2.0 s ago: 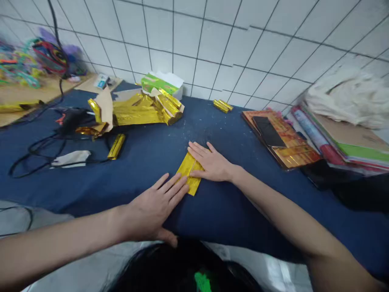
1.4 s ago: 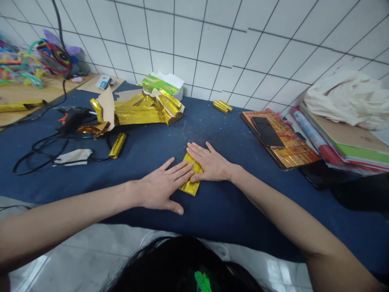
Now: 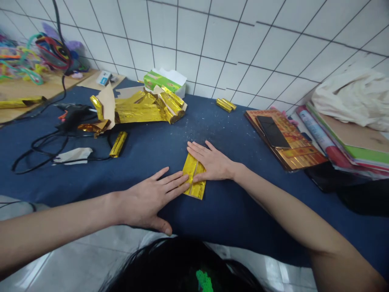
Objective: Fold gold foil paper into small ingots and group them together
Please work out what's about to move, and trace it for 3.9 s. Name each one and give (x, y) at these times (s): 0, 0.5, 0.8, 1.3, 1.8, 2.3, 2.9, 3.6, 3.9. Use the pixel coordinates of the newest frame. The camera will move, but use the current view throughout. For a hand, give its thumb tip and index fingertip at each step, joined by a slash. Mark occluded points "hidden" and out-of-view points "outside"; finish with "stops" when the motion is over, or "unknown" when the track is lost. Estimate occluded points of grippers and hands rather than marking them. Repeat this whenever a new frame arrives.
left hand: (171, 233)/(193, 184) (180, 224)/(197, 178) (181, 223)/(198, 179) (183, 221)/(198, 179) (183, 221)/(199, 179) (183, 220)/(199, 180) (182, 218)/(199, 180) (165, 242)/(186, 196) (190, 227)/(198, 193)

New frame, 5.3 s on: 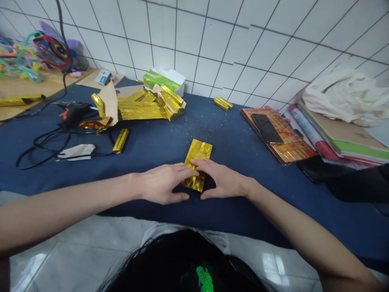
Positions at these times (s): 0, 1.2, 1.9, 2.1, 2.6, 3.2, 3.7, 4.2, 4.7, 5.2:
left hand: (187, 197)/(199, 177) (185, 181)/(189, 178) (189, 180)/(191, 178) (190, 179)/(193, 178) (191, 177)/(194, 179) (189, 169)/(191, 171) (189, 169)/(190, 167) (189, 171)/(192, 161) (188, 174)/(189, 163) (188, 174)/(185, 175)
right hand: (201, 199)/(192, 170) (205, 176)/(196, 178) (202, 179)/(198, 178) (202, 178)/(199, 179) (201, 177)/(197, 177) (202, 171)/(203, 173) (202, 171)/(203, 173) (204, 172)/(201, 165) (203, 174)/(201, 156) (201, 178)/(201, 174)

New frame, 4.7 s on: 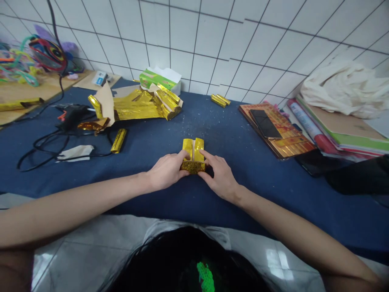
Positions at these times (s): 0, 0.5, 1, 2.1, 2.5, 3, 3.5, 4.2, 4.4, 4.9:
folded gold foil paper sheet: (193, 157) (192, 156) (191, 155) (189, 156) (191, 155) (192, 158) (191, 158) (191, 158) (191, 158) (183, 155)
left hand: (187, 171)/(187, 161) (186, 172)/(184, 173) (185, 171)/(190, 172) unknown
right hand: (202, 171)/(199, 153) (199, 175)/(199, 171) (199, 172)/(198, 174) (199, 172)/(196, 174) (201, 170)/(197, 172) (204, 169)/(200, 160) (204, 168)/(200, 163) (203, 169)/(202, 170) (201, 172)/(202, 170) (202, 161)/(198, 156)

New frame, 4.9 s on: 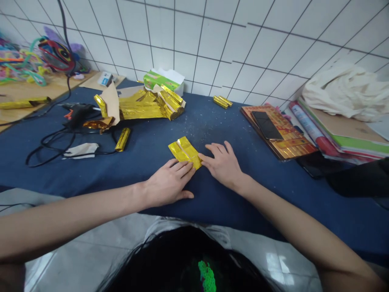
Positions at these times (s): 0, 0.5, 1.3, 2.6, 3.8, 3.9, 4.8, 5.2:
folded gold foil paper sheet: (185, 154) (183, 156) (182, 157) (189, 158) (200, 171) stops
left hand: (194, 195)/(196, 170) (204, 195)/(201, 167) (202, 196)/(198, 169) (190, 162)/(194, 151) (191, 166)/(199, 161) (190, 166)/(199, 161) (186, 171)/(198, 166) (196, 175)/(200, 167)
right hand: (204, 161)/(200, 156) (203, 153)/(196, 148) (200, 164)/(193, 153) (207, 173)/(196, 169) (202, 181)/(201, 160) (206, 179)/(202, 162) (205, 178)/(202, 165) (203, 180)/(205, 179)

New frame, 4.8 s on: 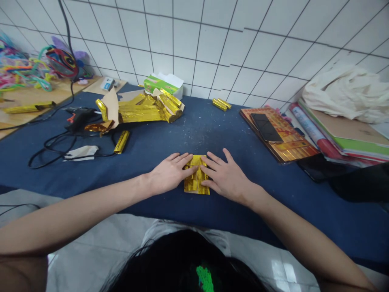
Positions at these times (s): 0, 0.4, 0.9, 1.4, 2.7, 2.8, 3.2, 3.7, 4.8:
left hand: (183, 174)/(196, 168) (193, 178)/(198, 169) (194, 179)/(197, 172) (193, 179)/(197, 172) (190, 178)/(199, 171) (188, 178)/(199, 171) (184, 179)/(192, 169) (177, 190)/(185, 178) (186, 175)/(189, 168)
right hand: (202, 181)/(199, 168) (200, 183)/(202, 182) (200, 196)/(196, 182) (198, 189)/(198, 189) (205, 182)/(200, 166) (205, 189)/(199, 165) (208, 197)/(201, 164) (212, 190)/(203, 176) (205, 169)/(206, 173)

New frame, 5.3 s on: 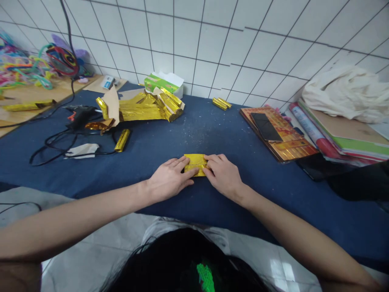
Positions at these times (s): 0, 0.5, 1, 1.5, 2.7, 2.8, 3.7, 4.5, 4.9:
left hand: (191, 181)/(196, 170) (193, 197)/(197, 171) (189, 199)/(196, 169) (190, 192)/(193, 164) (190, 199)/(196, 167) (189, 203)/(195, 170) (196, 211)/(198, 175) (197, 191)/(200, 172) (189, 172)/(192, 172)
right hand: (205, 168)/(205, 171) (207, 168)/(204, 162) (200, 200)/(199, 168) (199, 200)/(198, 168) (199, 184)/(198, 159) (202, 173)/(197, 157) (197, 177)/(192, 154) (204, 177)/(198, 173) (205, 172)/(201, 175)

